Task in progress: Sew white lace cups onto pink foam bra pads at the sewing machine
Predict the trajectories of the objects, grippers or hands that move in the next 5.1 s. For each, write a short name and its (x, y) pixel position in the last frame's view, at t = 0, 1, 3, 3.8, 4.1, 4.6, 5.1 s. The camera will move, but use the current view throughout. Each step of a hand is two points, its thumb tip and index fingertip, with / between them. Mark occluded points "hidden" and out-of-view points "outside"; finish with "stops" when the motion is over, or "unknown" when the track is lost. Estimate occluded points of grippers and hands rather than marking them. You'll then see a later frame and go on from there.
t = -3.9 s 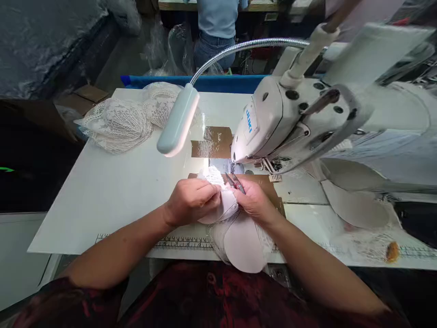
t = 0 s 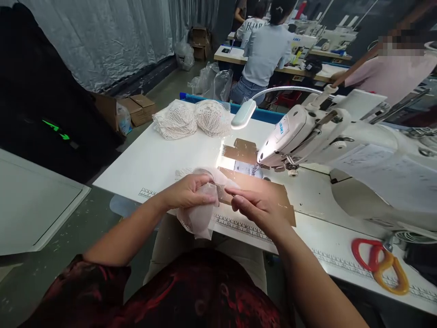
black thread snips: (231, 192) (331, 226) stops
lace cup with pink pad: (201, 205) (229, 186) (282, 243) (261, 283) (256, 261) (257, 215) (255, 209)
lace cup with pink pad: (189, 196) (160, 160) stops
left hand: (219, 199)/(219, 196) (213, 184)/(216, 183) (219, 258)/(233, 236) unknown
right hand: (235, 195)/(225, 199) (271, 217)/(265, 208) (276, 291)/(260, 277) (265, 281)/(262, 272) (271, 285)/(247, 260) (276, 212)/(263, 214) (271, 203)/(266, 212)

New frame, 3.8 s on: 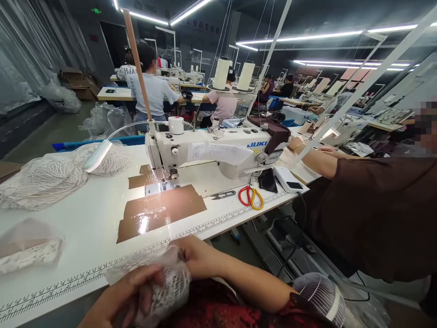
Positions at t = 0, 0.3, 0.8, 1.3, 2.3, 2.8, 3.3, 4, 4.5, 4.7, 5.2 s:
lace cup with pink pad: (160, 287) (156, 277) (166, 236) (160, 235) (153, 244) (155, 241) (155, 244) (158, 242) (140, 234) (97, 196) (149, 205)
right hand: (168, 281)/(168, 274) (162, 283)/(151, 277) (167, 216)/(164, 223) (162, 211)/(166, 220) (144, 219)/(150, 223) (148, 215)/(154, 220) (148, 215)/(150, 222) (149, 215)/(156, 219) (160, 203)/(163, 205) (176, 194)/(177, 196) (172, 202)/(167, 207)

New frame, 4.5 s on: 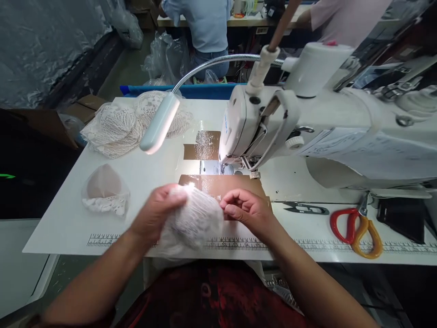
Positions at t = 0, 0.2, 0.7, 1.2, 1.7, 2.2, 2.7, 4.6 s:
lace cup with pink pad: (193, 221) (154, 166) (201, 181) (200, 175) (201, 170) (199, 169) (173, 196) hidden
lace cup with pink pad: (106, 190) (106, 190) (106, 190) (106, 190) (106, 190) (106, 190) (105, 197) (260, 299)
left hand: (185, 194)/(182, 199) (173, 171)/(167, 176) (222, 194)/(215, 199) (221, 181)/(223, 177) (219, 176)/(224, 173) (215, 175)/(218, 162) (95, 185)/(95, 185) unknown
right hand: (226, 206)/(226, 205) (247, 195)/(245, 195) (231, 193)/(223, 196) (234, 186)/(221, 178) (236, 186)/(219, 174) (232, 185)/(221, 177) (228, 186)/(221, 180) (293, 310)/(268, 265)

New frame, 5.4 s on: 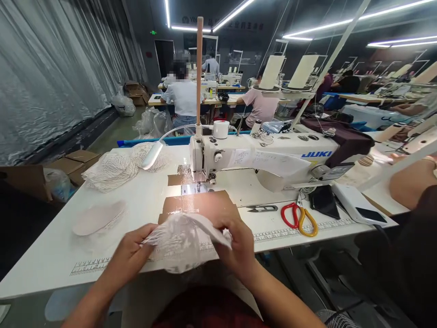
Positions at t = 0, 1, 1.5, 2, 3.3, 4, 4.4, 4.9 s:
lace cup with pink pad: (186, 239) (188, 243) (195, 233) (187, 249) (188, 241) (158, 205) (182, 195) (182, 198)
left hand: (158, 241)/(168, 230) (164, 231)/(174, 229) (176, 252)/(170, 258) (181, 246)/(183, 237) (184, 220)/(184, 226) (151, 190)/(149, 192) (194, 201)/(195, 209) (196, 200)/(200, 199)
right hand: (211, 234)/(211, 235) (206, 228)/(204, 238) (206, 219)/(213, 224) (187, 238)/(186, 240) (187, 217)/(188, 217) (205, 202)/(205, 203) (208, 196)/(202, 200) (208, 203)/(200, 203)

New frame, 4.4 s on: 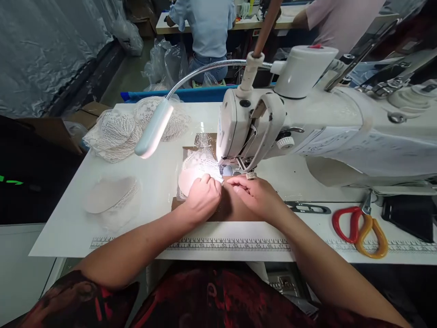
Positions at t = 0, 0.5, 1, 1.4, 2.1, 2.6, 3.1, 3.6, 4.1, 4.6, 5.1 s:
lace cup with pink pad: (199, 175) (200, 177) (201, 170) (200, 169) (209, 201) (201, 189) (206, 213) (205, 207) (202, 200) stops
left hand: (214, 187)/(215, 194) (218, 187)/(222, 185) (220, 179)/(221, 179) (217, 176)/(219, 175) (203, 210)/(218, 212) (190, 189)/(200, 179) (204, 201)/(218, 194) (218, 207)/(220, 179) (214, 203)/(221, 175) (215, 203)/(218, 191) (212, 194)/(211, 199)
right hand: (235, 187)/(226, 189) (232, 191)/(221, 188) (234, 187)/(222, 176) (237, 189)/(221, 176) (234, 190)/(221, 185) (233, 190)/(222, 186) (230, 193)/(219, 188) (233, 189)/(222, 181) (233, 187)/(222, 182) (238, 192)/(227, 187) (235, 206)/(225, 203)

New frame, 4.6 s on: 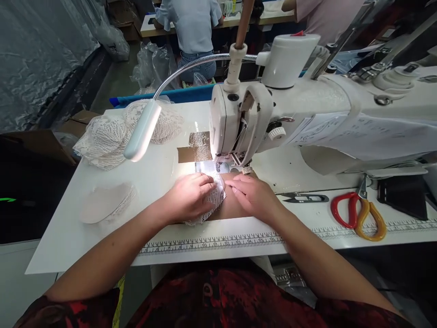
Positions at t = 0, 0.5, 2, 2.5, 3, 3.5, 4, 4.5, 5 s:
lace cup with pink pad: (201, 197) (199, 197) (197, 194) (196, 196) (197, 191) (195, 177) (191, 170) (190, 166) (200, 193)
left hand: (214, 202)/(216, 189) (210, 193)/(209, 198) (217, 204)/(222, 197) (213, 195)/(219, 186) (208, 190)/(218, 180) (207, 182)/(217, 176) (205, 176)/(218, 172) (205, 173)/(213, 166) (202, 179)/(193, 178)
right hand: (236, 188)/(225, 185) (235, 203)/(224, 201) (238, 203)/(225, 200) (238, 203)/(227, 201) (235, 198)/(226, 198) (231, 188)/(222, 186) (230, 183)/(218, 178) (229, 182)/(217, 175) (228, 185)/(220, 181)

